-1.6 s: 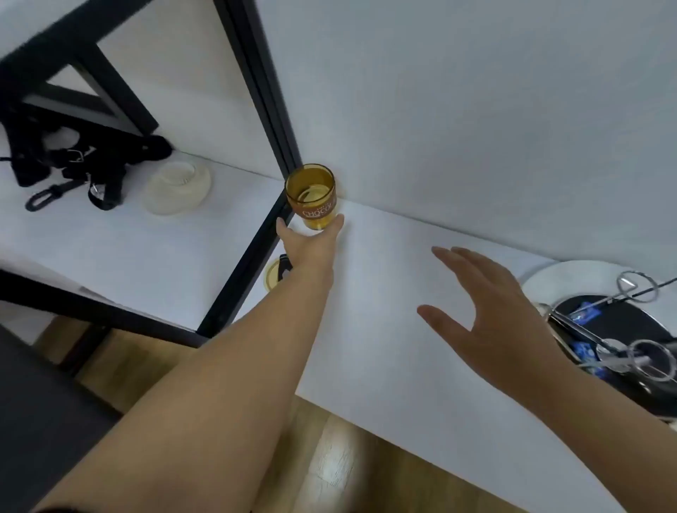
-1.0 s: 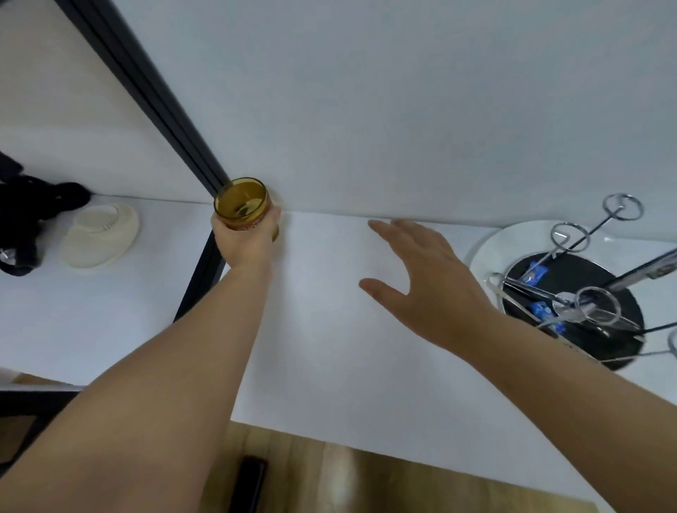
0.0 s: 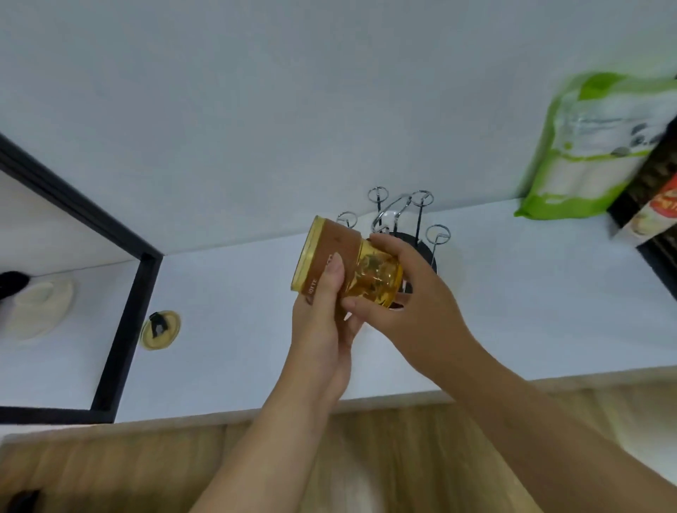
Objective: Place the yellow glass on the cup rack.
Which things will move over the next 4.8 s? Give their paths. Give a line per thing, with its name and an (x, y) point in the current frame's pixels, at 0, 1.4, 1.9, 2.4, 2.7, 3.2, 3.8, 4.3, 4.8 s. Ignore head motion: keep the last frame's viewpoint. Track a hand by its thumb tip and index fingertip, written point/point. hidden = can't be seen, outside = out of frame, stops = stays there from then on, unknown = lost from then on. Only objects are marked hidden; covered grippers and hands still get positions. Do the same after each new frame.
amber glass with brown band: (347, 265) (400, 274) (401, 283) (421, 270) (432, 253) (425, 269) (427, 268) (428, 267) (448, 267)
metal cup rack with round base: (402, 249) (402, 249) (386, 271) (386, 269) (388, 270) stops
left hand: (345, 254)/(347, 254) (359, 274)/(357, 240) (360, 278)/(357, 241) (390, 294)/(384, 258) (380, 281)/(355, 235) (375, 275)/(349, 227) (368, 282)/(349, 229) (367, 279)/(347, 228) (432, 119)/(403, 16)
right hand: (343, 305)/(368, 240) (398, 288)/(399, 219) (397, 298)/(399, 236) (415, 284)/(422, 220) (426, 273)/(430, 216) (429, 277)/(427, 227) (431, 278)/(429, 227) (439, 279)/(429, 220) (541, 118)/outside

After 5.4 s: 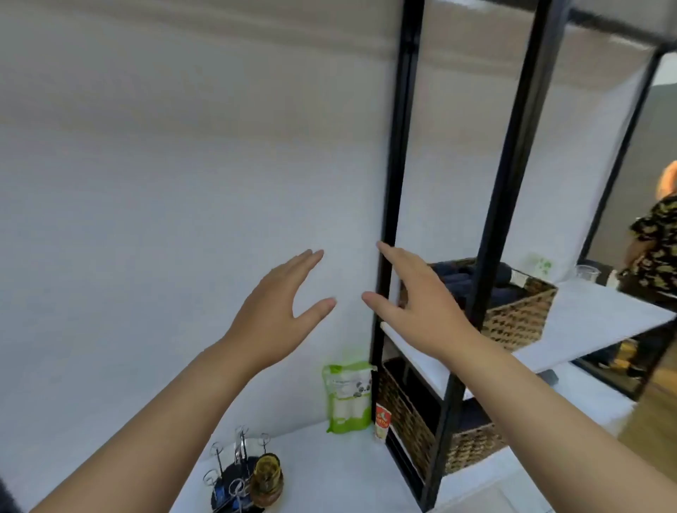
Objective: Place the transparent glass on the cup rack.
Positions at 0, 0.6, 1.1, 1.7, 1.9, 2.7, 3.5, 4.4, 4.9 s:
clear glass with small dark print: (587, 275) (587, 275) (587, 275) (587, 275) (587, 275) (587, 275) (599, 270) (676, 253) (616, 290)
left hand: (332, 296)/(321, 246) (630, 299)/(619, 230) outside (658, 267)/(640, 241) (639, 263)/(621, 242) (608, 280)/(590, 264) (602, 282)/(583, 264) (670, 279)/(635, 238) (633, 352)/(576, 285)
right hand: (365, 289)/(381, 236) outside outside outside (672, 265)/outside (599, 278)/(612, 264) (592, 273)/(602, 263) (671, 255)/(668, 235) (657, 307)/(578, 257)

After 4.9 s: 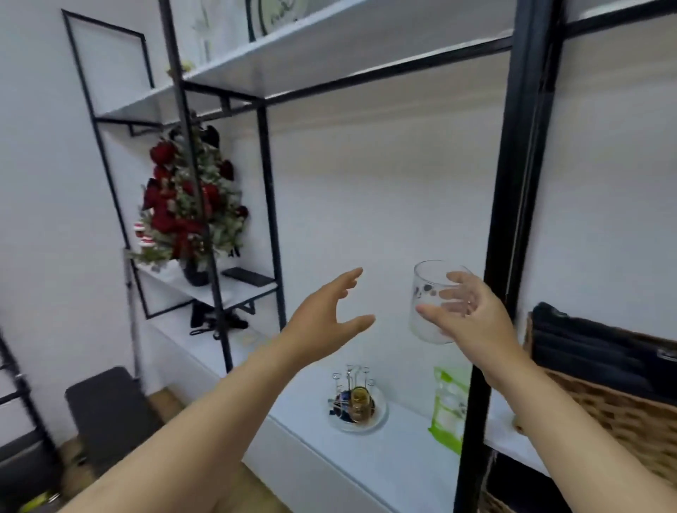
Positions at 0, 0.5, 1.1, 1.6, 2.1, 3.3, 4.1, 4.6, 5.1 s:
clear glass with small dark print: (440, 301) (295, 301) (275, 277) (303, 276) (321, 286) (328, 372) (330, 387) (331, 389) (338, 391)
metal cup rack with round base: (350, 406) (350, 406) (350, 406) (350, 406) (350, 406) (350, 406) (350, 406) (350, 406) (336, 391)
left hand: (375, 317)/(360, 266) (254, 319)/(234, 283) (271, 267)/(262, 248) (313, 274)/(301, 257) (321, 277)/(319, 273) (323, 389)/(328, 368) (332, 403)/(335, 389) (318, 382)/(322, 379) (331, 381)/(337, 378)
right hand: (419, 306)/(445, 275) (278, 309)/(299, 283) (264, 279)/(287, 264) (297, 286)/(307, 268) (324, 291)/(337, 292) (323, 378)/(339, 361) (326, 395)/(341, 368) (328, 400)/(343, 374) (339, 404)/(349, 376)

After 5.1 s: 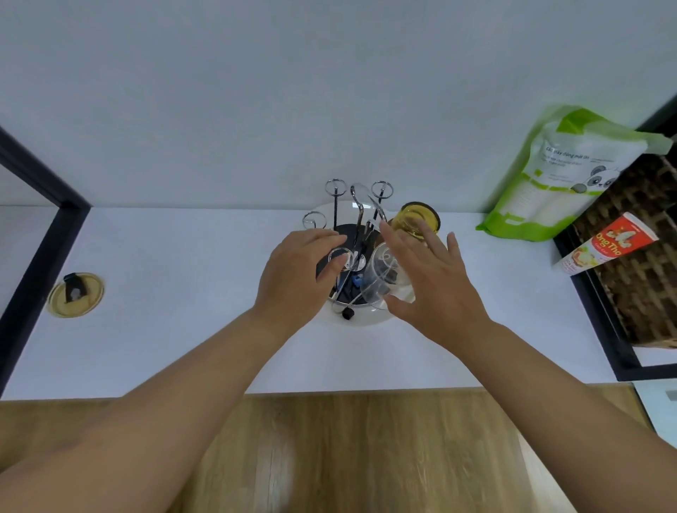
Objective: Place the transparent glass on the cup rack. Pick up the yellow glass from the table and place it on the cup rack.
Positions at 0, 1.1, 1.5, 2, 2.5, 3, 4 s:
clear glass with small dark print: (385, 273) (413, 261) (413, 261) (413, 261) (413, 261) hidden hidden
metal cup rack with round base: (352, 265) (456, 270) (456, 270) (456, 270) (456, 270) hidden hidden
left hand: (339, 254)/(340, 237) (357, 266)/(341, 226) (435, 171)/(412, 110) unknown
right hand: (384, 293)/(388, 220) (415, 290)/(412, 229) (501, 199)/(528, 99) unknown

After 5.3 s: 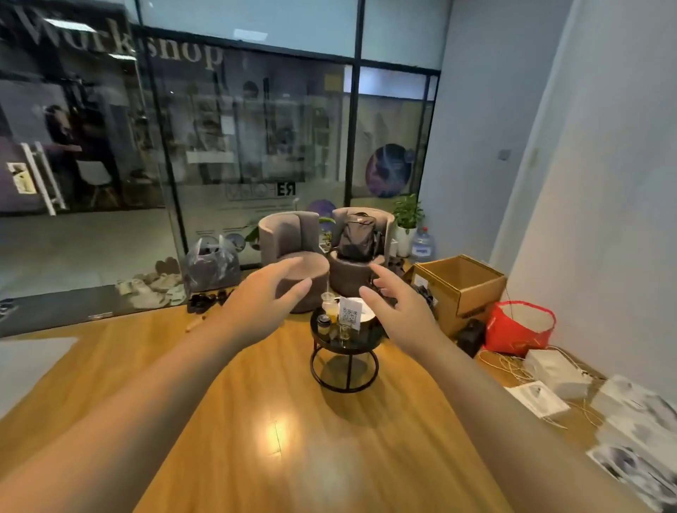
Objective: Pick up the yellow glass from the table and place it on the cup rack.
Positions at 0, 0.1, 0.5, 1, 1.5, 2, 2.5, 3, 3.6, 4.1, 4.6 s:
pale yellow glass: (345, 331) (345, 331) (345, 331) (345, 331) (345, 331) (345, 331) (348, 329) (348, 329) (355, 282) (345, 227) (294, 201)
left hand: (309, 280)/(301, 254) (320, 267)/(314, 245) (355, 250)/(351, 236) (359, 249)/(357, 240) (354, 282)/(350, 270) (357, 316)/(347, 300) (356, 327)/(345, 315) (354, 327)/(349, 316) (362, 280)/(357, 271) (353, 216)/(345, 209) (277, 189)/(273, 194)
right hand: (364, 285)/(374, 259) (365, 272)/(376, 253) (377, 249)/(386, 236) (374, 244)/(379, 236) (361, 278)/(366, 270) (359, 309)/(362, 301) (357, 321)/(359, 309) (358, 324)/(360, 310) (354, 287)/(355, 274) (346, 231)/(347, 220) (300, 200)/(297, 185)

